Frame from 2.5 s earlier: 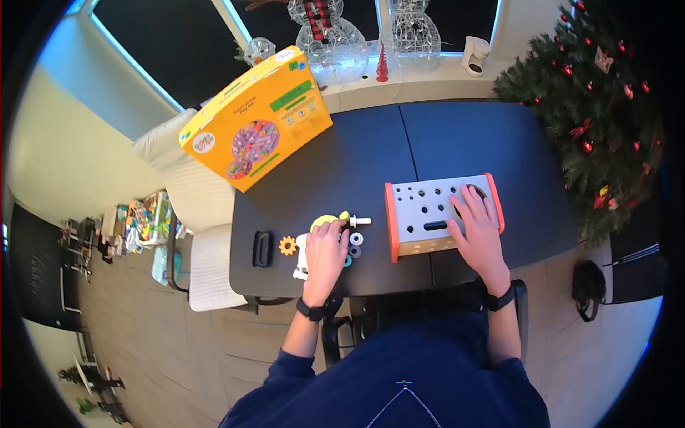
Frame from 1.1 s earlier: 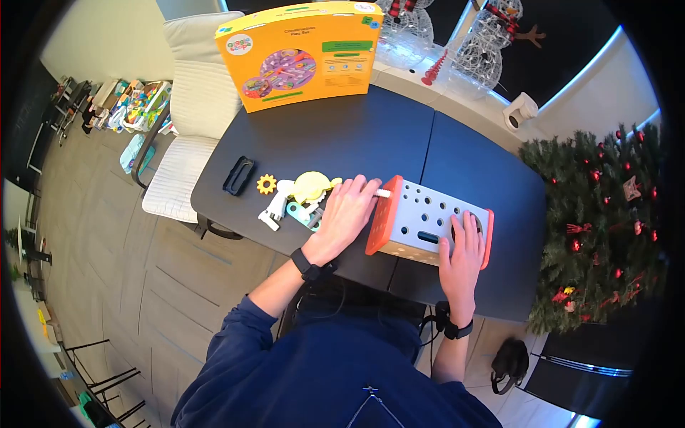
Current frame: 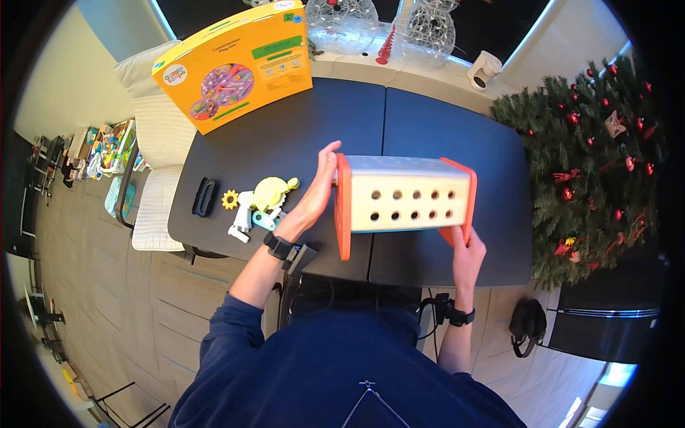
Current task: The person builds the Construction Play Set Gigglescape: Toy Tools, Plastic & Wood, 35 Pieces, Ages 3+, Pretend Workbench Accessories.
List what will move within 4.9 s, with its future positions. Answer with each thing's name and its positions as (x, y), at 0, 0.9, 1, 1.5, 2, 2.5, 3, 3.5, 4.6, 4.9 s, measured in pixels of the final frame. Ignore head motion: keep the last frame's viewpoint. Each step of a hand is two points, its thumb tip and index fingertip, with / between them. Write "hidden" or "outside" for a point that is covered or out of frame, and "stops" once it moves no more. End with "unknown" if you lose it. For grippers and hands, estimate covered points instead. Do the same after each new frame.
white toy bolt: (335, 178) (343, 224) stops
white toy nut: (303, 211) (303, 211) (303, 211) (312, 204) (348, 227) (361, 228) (356, 224) stops
left hand: (328, 153)/(340, 147) (330, 215)/(333, 212) (327, 222)/(320, 212) (308, 209)/(303, 200) (349, 236)/(351, 219) (349, 242)/(351, 221) (328, 204)/(327, 214) (331, 216)/(331, 228) stops
right hand: (455, 226)/(457, 224) (453, 211)/(457, 188) (454, 209)/(457, 186) (457, 209)/(458, 192) (368, 236)/(370, 221) (364, 234)/(368, 223) (360, 227)/(364, 220) (355, 227)/(358, 219) (355, 221)/(356, 223) (355, 225)/(355, 229)

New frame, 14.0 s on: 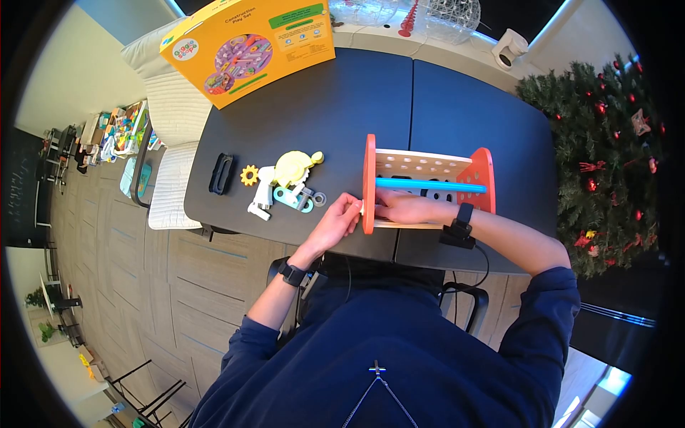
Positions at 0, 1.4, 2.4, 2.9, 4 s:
white toy bolt: (364, 207) (358, 149) stops
white toy bolt: (258, 212) (258, 212) (258, 212) (258, 212) (236, 199)
left hand: (359, 201)/(360, 209) (357, 177)/(370, 182) (373, 202)/(361, 161) (355, 219)/(355, 183) (246, 196)/(232, 190)
right hand: (370, 207)/(371, 204) (501, 179)/(476, 181) (488, 219)/(486, 198) (467, 216)/(468, 201) (476, 234)/(479, 217)

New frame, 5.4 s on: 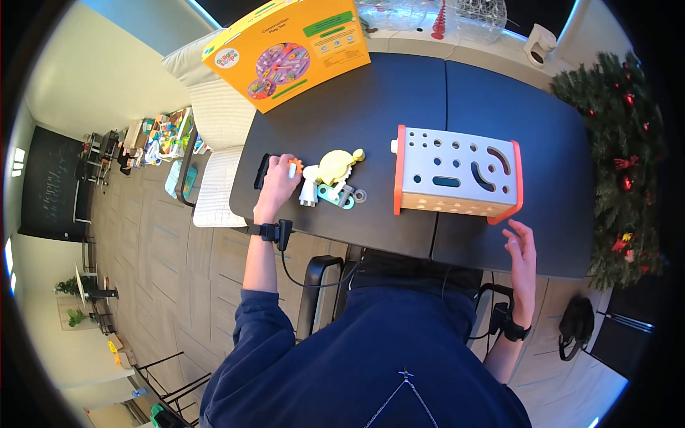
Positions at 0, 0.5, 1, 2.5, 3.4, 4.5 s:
white toy bolt: (292, 170) (378, 226) (404, 262) (439, 209) hidden (439, 219)
orange toy gear: (296, 166) (390, 219) (412, 256) (438, 223) (441, 216) (444, 221)
left hand: (299, 171)/(292, 156) (388, 235)/(387, 201) (413, 268)/(409, 216) (433, 225)/(441, 179) (440, 218)/(433, 182) (442, 219)/(433, 184)
right hand: (513, 237)/(512, 223) (422, 249)/(422, 218) (416, 263)/(407, 239) (435, 228)/(428, 215) (442, 218)/(433, 203) (447, 223)/(443, 205)

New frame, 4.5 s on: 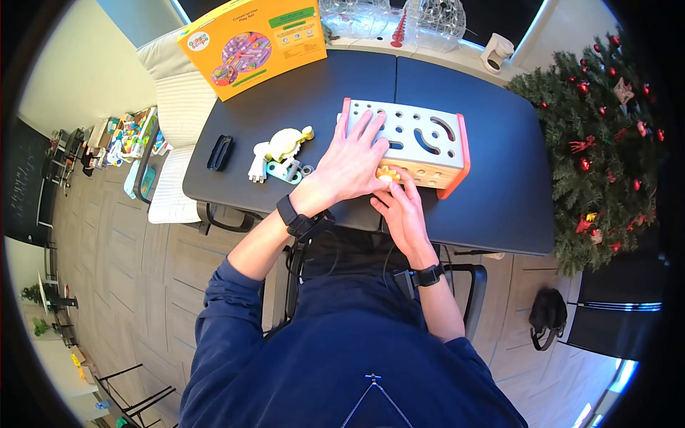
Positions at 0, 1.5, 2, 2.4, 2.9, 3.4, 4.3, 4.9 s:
gray toy bolt: (293, 170) (293, 170) (293, 170) (293, 170) (296, 165) (392, 207) (421, 187) (420, 185)
left hand: (389, 179)/(377, 145) (387, 186)/(378, 151) (380, 166)/(376, 139) (291, 172)/(286, 162) (300, 168)/(294, 158) (380, 215)/(389, 195) (388, 246)/(393, 229) (383, 246)/(387, 234)
right hand: (394, 182)/(388, 167) (397, 191)/(389, 171) (399, 209)/(387, 200) (399, 218)/(387, 219) (398, 219)/(386, 223) (400, 212)/(392, 198) (426, 200)/(442, 173) (418, 189)/(435, 157)

